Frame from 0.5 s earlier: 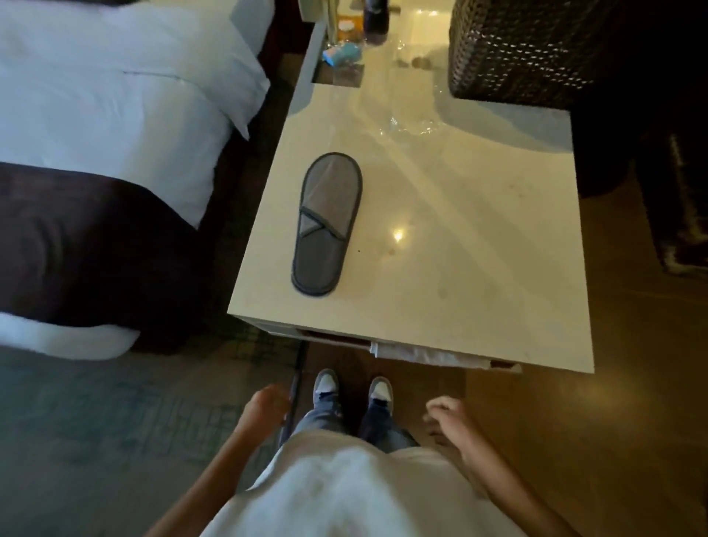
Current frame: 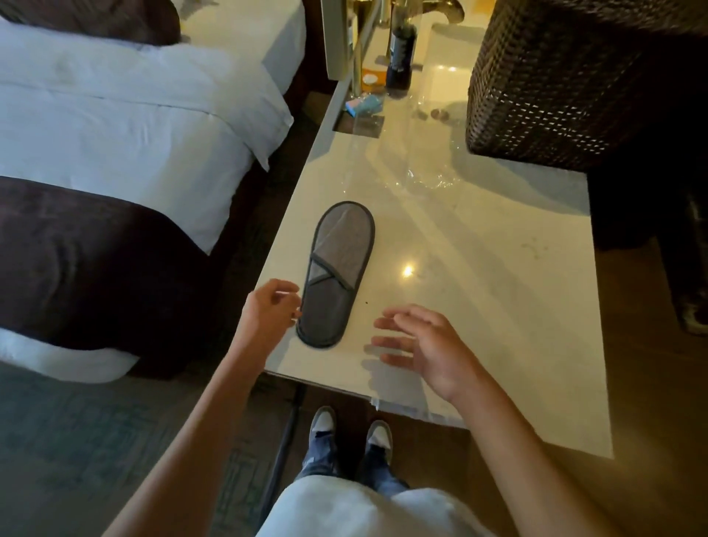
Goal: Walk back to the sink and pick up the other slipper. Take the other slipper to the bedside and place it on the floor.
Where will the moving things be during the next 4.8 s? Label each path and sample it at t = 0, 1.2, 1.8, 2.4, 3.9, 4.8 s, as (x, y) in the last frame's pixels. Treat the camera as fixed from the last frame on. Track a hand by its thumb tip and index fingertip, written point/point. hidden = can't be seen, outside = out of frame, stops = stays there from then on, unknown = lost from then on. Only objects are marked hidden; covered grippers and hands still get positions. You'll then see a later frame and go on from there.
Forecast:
gray slipper: (335, 275) (235, 358) outside outside (175, 53) (240, 17)
left hand: (292, 299)/(299, 292) (201, 339)/(211, 346) outside outside (171, 37)/(171, 48) outside/(235, 8)
right hand: (395, 321)/(382, 318) (233, 334)/(240, 336) outside outside (180, 35)/(180, 33) outside/(258, 11)

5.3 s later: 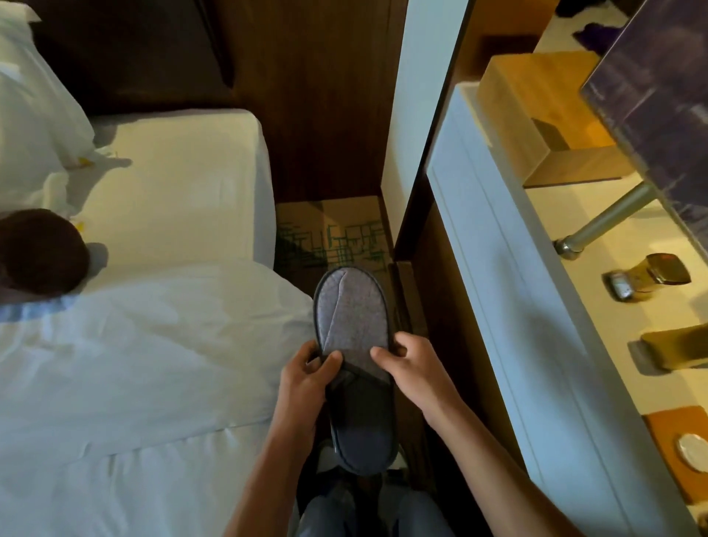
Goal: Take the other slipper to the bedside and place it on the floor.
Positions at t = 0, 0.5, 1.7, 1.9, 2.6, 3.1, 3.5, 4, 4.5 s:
gray slipper: (356, 370) (374, 362) (378, 362) (384, 366) (388, 381) (379, 381) stops
left hand: (341, 353)/(343, 348) (364, 354)/(364, 350) (367, 354)/(375, 354) (379, 358)/(379, 357) (368, 345)/(370, 339) (374, 345)/(375, 339) (370, 346)/(371, 340) (366, 346)/(368, 339) (367, 345)/(363, 341)
right hand: (372, 344)/(377, 344) (383, 348)/(388, 351) (376, 355)/(377, 353) (382, 359)/(381, 359) (390, 391)/(391, 390) (375, 391)/(372, 395) stops

